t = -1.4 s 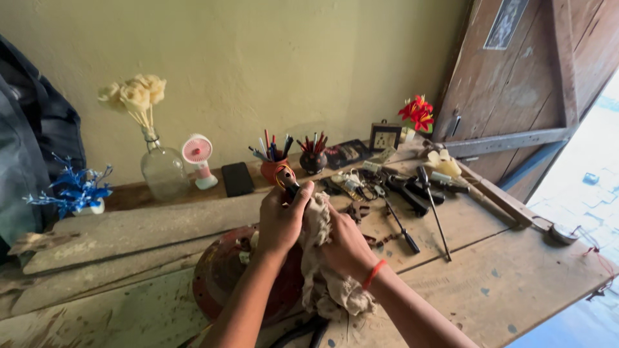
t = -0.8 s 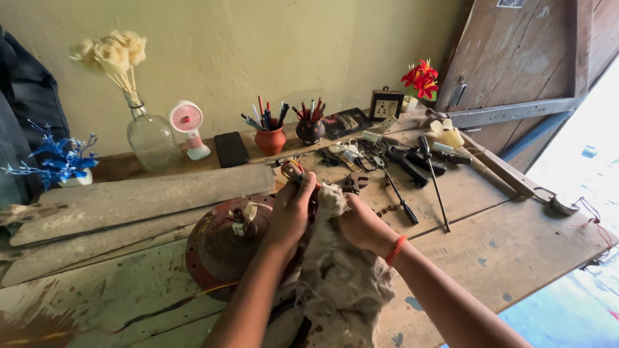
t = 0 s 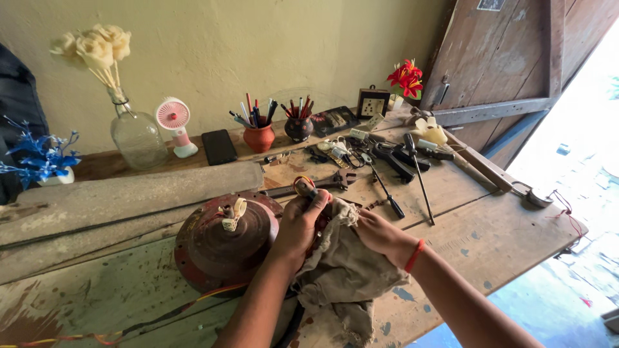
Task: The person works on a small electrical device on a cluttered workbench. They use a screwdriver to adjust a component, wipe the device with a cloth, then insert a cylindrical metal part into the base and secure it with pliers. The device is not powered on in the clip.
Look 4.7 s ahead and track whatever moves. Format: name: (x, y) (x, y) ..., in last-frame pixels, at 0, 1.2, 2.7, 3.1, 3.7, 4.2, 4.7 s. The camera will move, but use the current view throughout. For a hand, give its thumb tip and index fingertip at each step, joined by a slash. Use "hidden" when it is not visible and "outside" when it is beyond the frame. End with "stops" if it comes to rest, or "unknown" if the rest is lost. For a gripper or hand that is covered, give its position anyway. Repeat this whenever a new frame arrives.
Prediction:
beige cloth rag: (343, 266) (344, 276) (343, 265) (338, 265) (353, 268) (432, 244) (369, 249)
metal fan downrod with red and yellow wires: (314, 203) (333, 223) (322, 218) (317, 219) (323, 219) (332, 237) (332, 238)
left hand: (322, 193)/(330, 201) (336, 212)/(350, 227) (316, 202)/(329, 212) (308, 200)/(321, 208) (315, 198)/(326, 211) (310, 196)/(319, 210) (309, 197)/(320, 208)
right hand: (348, 216)/(334, 219) (358, 254)/(356, 246) (360, 239)/(362, 245) (349, 237)/(353, 245) (374, 230)/(362, 237) (481, 190)/(457, 197) (382, 255)/(390, 266)

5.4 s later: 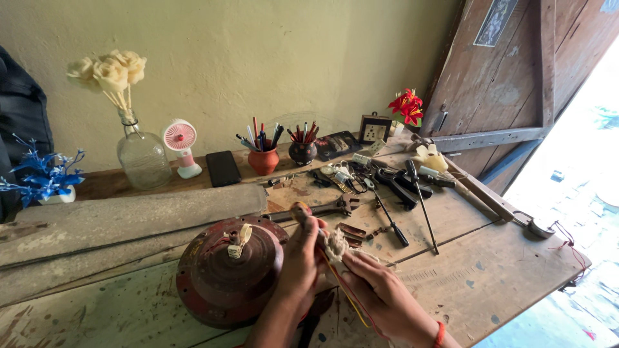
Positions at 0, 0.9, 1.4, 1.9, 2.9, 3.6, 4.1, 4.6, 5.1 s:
beige cloth rag: (339, 251) (336, 254) (357, 253) (366, 266) (375, 281) (362, 293) (367, 259) (365, 256) (355, 265)
metal fan downrod with red and yellow wires: (331, 263) (337, 271) (347, 270) (345, 261) (348, 261) (352, 260) (339, 249) (341, 253) (338, 260)
left hand: (309, 218)/(324, 226) (320, 221)/(337, 223) (335, 231)/(350, 244) (347, 234)/(348, 231) (355, 243)/(355, 245) (355, 242)/(359, 247) (345, 238)/(343, 234) (348, 243)/(338, 222) (349, 246)/(346, 233)
right hand: (347, 277)/(339, 252) (341, 278)/(333, 254) (351, 242)/(349, 238) (383, 219)/(377, 212) (379, 213)/(366, 222) (372, 202)/(365, 219) (389, 205)/(361, 209) (385, 210)/(364, 207) (358, 214)/(351, 205)

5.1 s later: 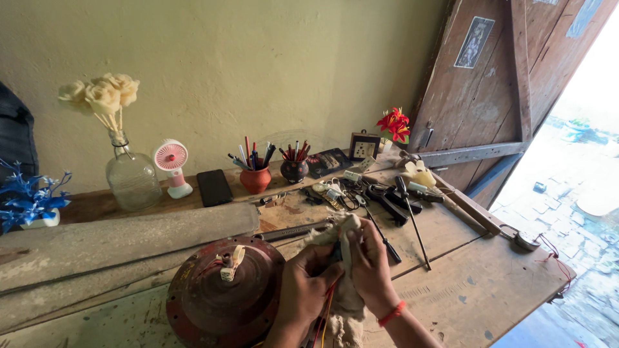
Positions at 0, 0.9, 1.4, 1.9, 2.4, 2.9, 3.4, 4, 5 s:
beige cloth rag: (347, 285) (346, 283) (363, 280) (343, 278) (337, 277) (322, 299) (344, 298) (448, 223) (462, 264)
metal fan downrod with red and yellow wires: (331, 280) (331, 279) (342, 290) (332, 255) (334, 243) (320, 240) (280, 232) (296, 240) (281, 222)
left hand: (341, 266)/(338, 252) (341, 264)/(338, 252) (355, 274)/(354, 263) (332, 250)/(332, 233) (329, 251)/(336, 241) (311, 239)/(319, 229) (256, 223)/(264, 211) (276, 223)/(282, 215) (265, 206)/(270, 184)
right hand: (350, 233)/(342, 224) (357, 227)/(347, 227) (384, 217)/(369, 220) (364, 233)/(347, 230) (348, 226)/(328, 226) (330, 258)/(324, 256) (345, 257)/(345, 244) (437, 216)/(436, 203) (299, 261)/(288, 250)

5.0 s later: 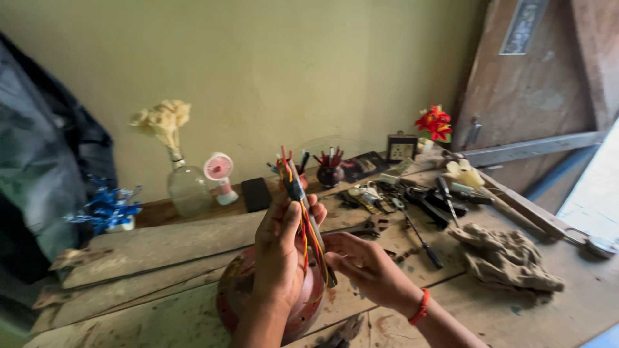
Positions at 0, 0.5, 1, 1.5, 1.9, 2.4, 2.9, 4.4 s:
metal fan downrod with red and yellow wires: (309, 220) (265, 186) (257, 197) (260, 202) (258, 208) (261, 197) (264, 199) (255, 202)
black-handled pliers: (343, 334) (343, 334) (343, 334) (343, 334) (343, 334) (344, 336) (260, 277) (260, 103)
left hand: (294, 206)/(298, 186) (257, 171)/(270, 156) (249, 180)/(259, 163) (254, 185)/(258, 165) (312, 304)/(312, 296) outside/(307, 341) (225, 312)/(227, 333) (240, 123)/(243, 144)
right hand: (329, 257)/(318, 248) (268, 234)/(261, 220) (263, 236)/(256, 223) (259, 228)/(251, 212) (256, 234)/(251, 222) (257, 220)/(250, 215) (258, 225)/(252, 218) (255, 225)/(245, 216)

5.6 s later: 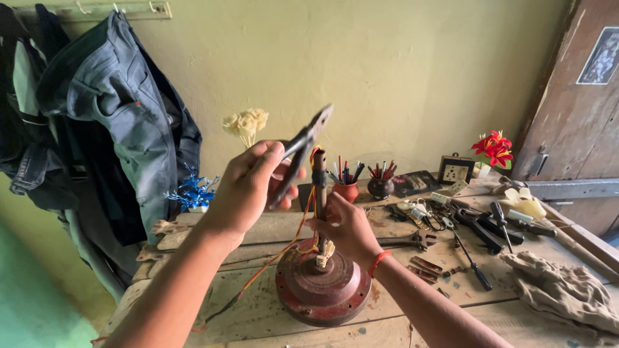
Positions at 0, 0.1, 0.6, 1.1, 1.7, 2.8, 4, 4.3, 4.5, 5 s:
black-handled pliers: (302, 147) (299, 164) (304, 162) (305, 163) (304, 163) (299, 162) (289, 159) (282, 160) stops
left hand: (276, 146)/(294, 155) (274, 151)/(290, 169) (291, 144)/(300, 161) (295, 145)/(300, 168) (294, 148)/(300, 169) (285, 146)/(298, 162) (266, 149)/(283, 168) (258, 150)/(276, 168) stops

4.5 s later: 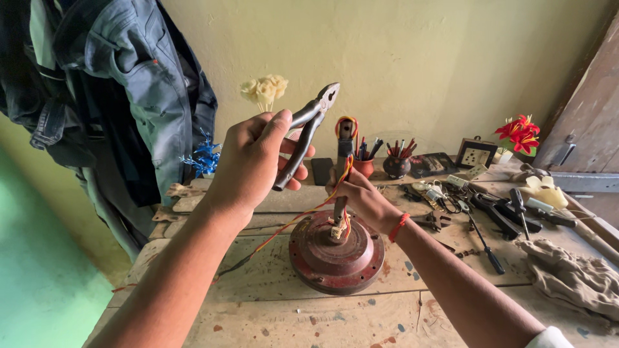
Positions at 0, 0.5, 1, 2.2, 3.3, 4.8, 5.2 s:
black-handled pliers: (309, 125) (310, 127) hidden (321, 329) stops
left hand: (284, 113)/(302, 135) (285, 116)/(302, 138) (291, 294)/(304, 281) (331, 188)/(326, 176) (344, 193)/(342, 182) (334, 221)/(332, 212) (325, 213)/(320, 206)
right hand: (332, 187)/(331, 185) (333, 192)/(330, 185) (344, 191)/(342, 185) (346, 191)/(344, 184) (357, 173)/(357, 166) (343, 196)/(345, 188) (344, 192)/(347, 187)

